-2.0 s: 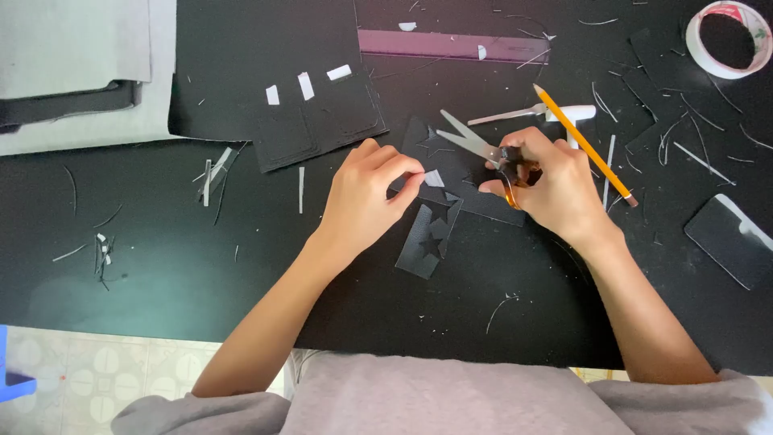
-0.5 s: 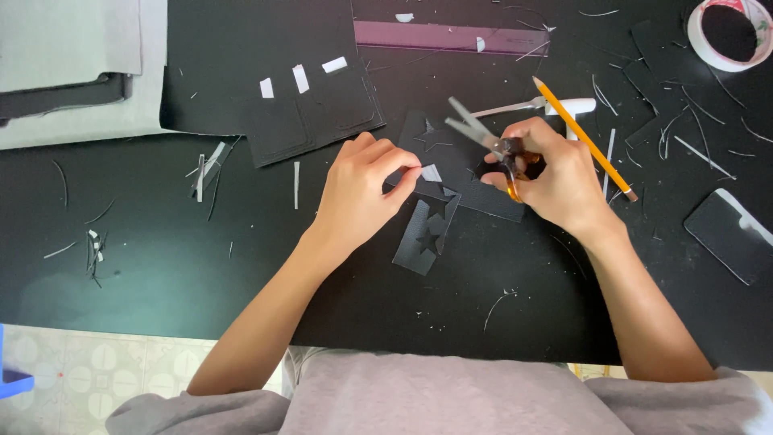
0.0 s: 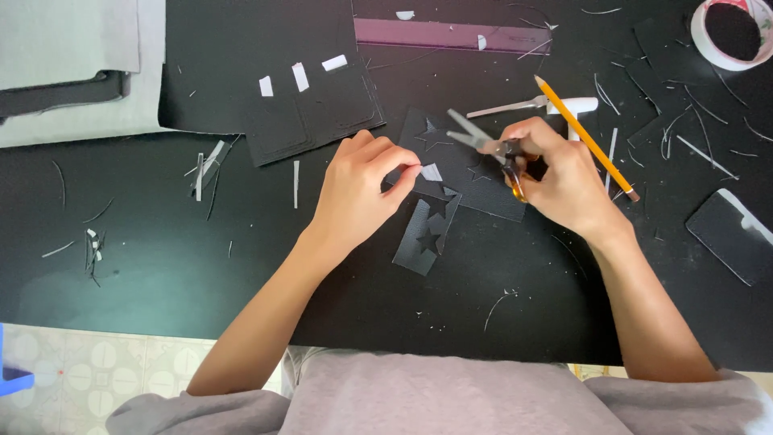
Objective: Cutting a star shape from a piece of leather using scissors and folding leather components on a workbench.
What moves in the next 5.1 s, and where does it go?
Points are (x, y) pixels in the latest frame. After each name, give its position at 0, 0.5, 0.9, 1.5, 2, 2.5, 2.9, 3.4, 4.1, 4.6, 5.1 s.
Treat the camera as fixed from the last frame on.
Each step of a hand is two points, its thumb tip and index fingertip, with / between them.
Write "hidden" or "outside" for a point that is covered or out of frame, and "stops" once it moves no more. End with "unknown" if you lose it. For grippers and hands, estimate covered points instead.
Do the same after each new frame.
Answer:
orange-handled scissors: (493, 146) (496, 146) (509, 137) (505, 153) (512, 105) (536, 112) (564, 106) (567, 104) (573, 105) stops
smaller dark leather star: (476, 173) (476, 173) (479, 180) (465, 200) (480, 158) (468, 149) stops
larger dark leather star: (430, 132) (430, 132) (430, 132) (430, 132) (430, 132) (430, 126) (458, 127) (478, 138) (482, 147) (482, 163) (486, 155)
left hand: (415, 164)/(417, 170) (415, 165)/(418, 169) (433, 177)/(431, 179) (462, 197)/(461, 191) (439, 180)/(437, 179) (425, 130)/(424, 124) (444, 125)/(439, 121) (463, 152)/(463, 143) (473, 169)/(473, 160) (464, 167)/(466, 159) (472, 173)/(472, 161)
right hand: (506, 178)/(501, 142) (491, 176)/(497, 143) (490, 181)/(495, 149) (480, 206)/(481, 169) (495, 149)/(505, 115) (515, 144)/(532, 118) (506, 136)/(528, 120) (499, 146)/(522, 123) (504, 150)/(526, 125) stops

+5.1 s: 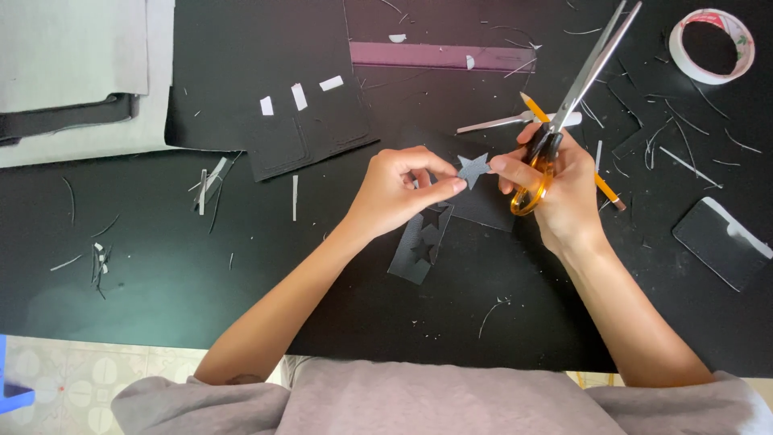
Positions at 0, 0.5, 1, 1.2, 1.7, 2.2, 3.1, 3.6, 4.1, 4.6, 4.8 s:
larger dark leather star: (472, 169) (469, 161) (470, 168) (469, 167) (469, 165) (439, 141) (465, 181) (468, 184) (471, 186) (469, 177) (461, 165)
left hand: (460, 186)/(460, 175) (457, 174)/(459, 166) (459, 183)/(459, 173) (454, 179)/(455, 168) (455, 173)/(458, 164) (424, 150)/(427, 144) (445, 179)/(452, 178) (448, 183)/(455, 183) (450, 187)/(456, 186) (465, 191)/(464, 184) (452, 176)/(454, 172)

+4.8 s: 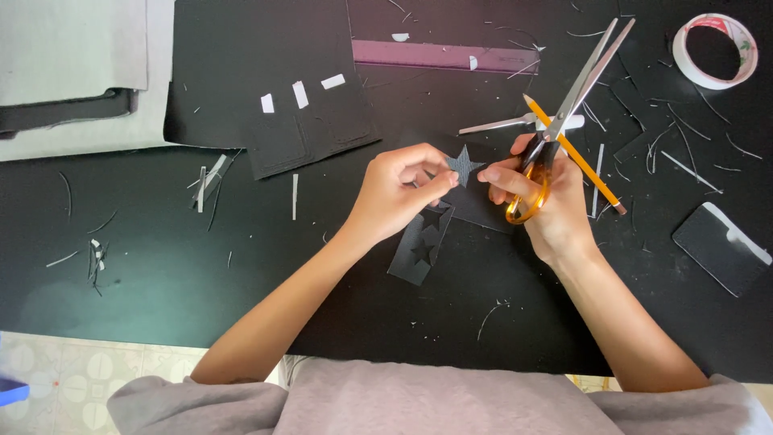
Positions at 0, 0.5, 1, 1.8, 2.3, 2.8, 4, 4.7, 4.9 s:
orange-handled scissors: (553, 129) (557, 140) (564, 137) (476, 185) (469, 186) (470, 188) (567, 145) (559, 135) (564, 135)
larger dark leather star: (464, 167) (476, 192) (474, 181) (421, 128) (429, 134) (428, 136) (472, 189) (482, 187) (483, 191)
left hand: (454, 178)/(456, 174) (455, 191)/(481, 192) (467, 187)/(470, 170) (417, 143)/(418, 137) (430, 147)/(430, 144) (430, 149)/(430, 145) (454, 197)/(452, 205) (466, 197)/(468, 189) (467, 194)/(468, 188)
right hand: (487, 169)/(505, 148) (490, 199)/(502, 171) (492, 183)/(510, 160) (474, 242)/(456, 224) (469, 247)/(454, 228) (468, 246)/(460, 229) (497, 206)/(498, 179) (495, 200)/(510, 167) (496, 190)/(514, 161)

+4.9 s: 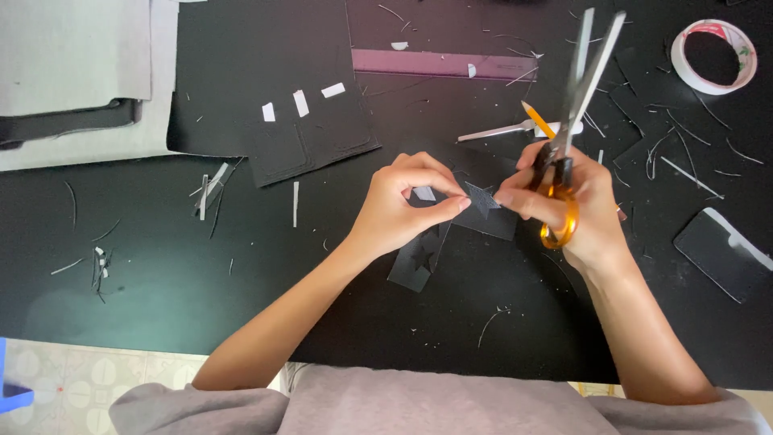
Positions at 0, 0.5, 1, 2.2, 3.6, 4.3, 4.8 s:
orange-handled scissors: (562, 144) (576, 133) (566, 139) (590, 135) (569, 142) (560, 145) (579, 136)
larger dark leather star: (482, 199) (484, 182) (485, 208) (488, 181) (475, 196) (472, 187) (484, 176)
right hand: (494, 198)/(513, 169) (508, 179)/(520, 158) (495, 195)/(513, 166) (504, 174)/(533, 151) (490, 190)/(514, 164) (486, 200)/(508, 173) (503, 182)/(526, 156)

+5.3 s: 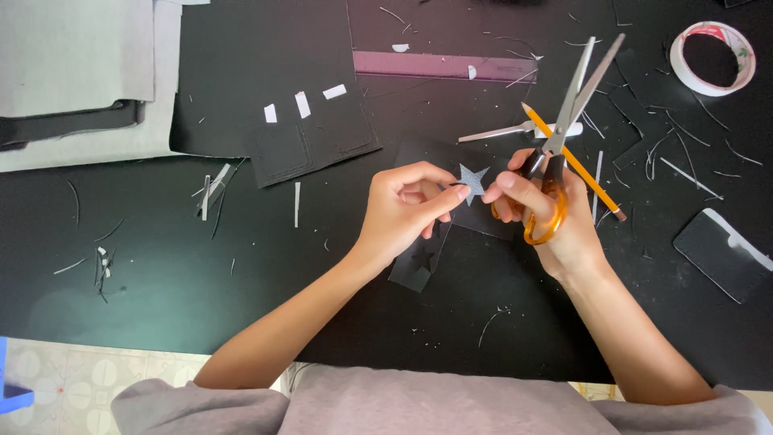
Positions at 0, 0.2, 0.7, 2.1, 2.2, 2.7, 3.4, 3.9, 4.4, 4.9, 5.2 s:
orange-handled scissors: (554, 144) (546, 145) (577, 146) (516, 265) (516, 266) (516, 265) (519, 267) (522, 269) (522, 274) stops
larger dark leather star: (471, 182) (474, 190) (478, 193) (479, 192) (479, 192) (482, 195) (486, 195) (489, 200) (488, 204) (489, 206) (486, 210)
left hand: (466, 195)/(461, 185) (457, 197)/(465, 200) (454, 210)/(475, 200) (479, 216)/(450, 131) (480, 217)/(451, 130) (482, 222)/(451, 133) (487, 223)/(446, 141) (490, 226)/(447, 146) (490, 232)/(448, 154) (490, 235)/(447, 161) (488, 236)/(446, 169)
right hand: (498, 176)/(504, 167) (509, 176)/(499, 177) (498, 202)/(517, 171) (527, 366)/(490, 298) (525, 364)/(490, 297) (515, 362)/(492, 301) (518, 365)/(488, 299) (517, 366)/(488, 300) (513, 367)/(494, 312) stops

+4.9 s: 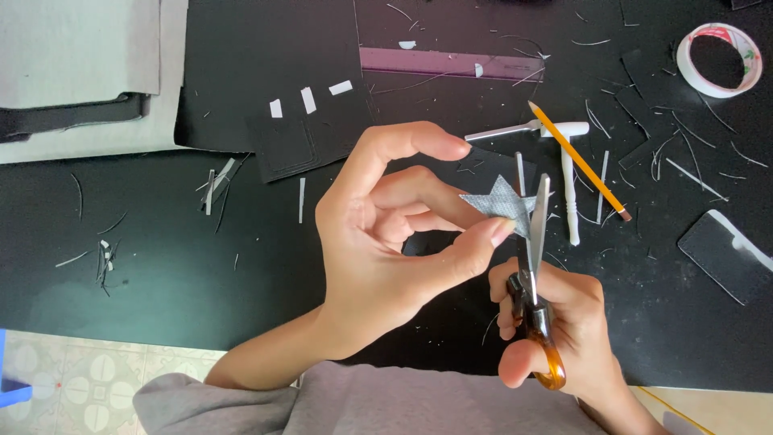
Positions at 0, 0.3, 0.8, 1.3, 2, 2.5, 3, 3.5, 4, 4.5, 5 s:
orange-handled scissors: (530, 275) (529, 278) (535, 280) (535, 282) (537, 285) (537, 284) (538, 285) (536, 286) (559, 292) (543, 298) (540, 301)
larger dark leather star: (502, 203) (499, 207) (509, 219) (511, 222) (514, 228) (515, 229) (516, 232) (513, 223) (527, 224) (528, 244) (527, 252)
left hand: (502, 233)/(461, 157) (500, 233)/(459, 165) (507, 244)/(472, 177) (513, 250)/(475, 183) (513, 257)/(477, 188) (515, 257)/(479, 188) (515, 259)/(479, 190) (511, 251)/(471, 203) (507, 232)/(505, 167) (514, 249)/(424, 211) (517, 253)/(418, 220)
right hand: (516, 369)/(503, 311) (518, 370)/(500, 313) (528, 380)/(501, 313) (530, 388)/(505, 330) (547, 405)/(507, 331) (539, 396)/(503, 325) (537, 397)/(509, 332) (521, 330)/(495, 331) (614, 403)/(537, 339) (583, 417)/(516, 328) (576, 410)/(514, 331)

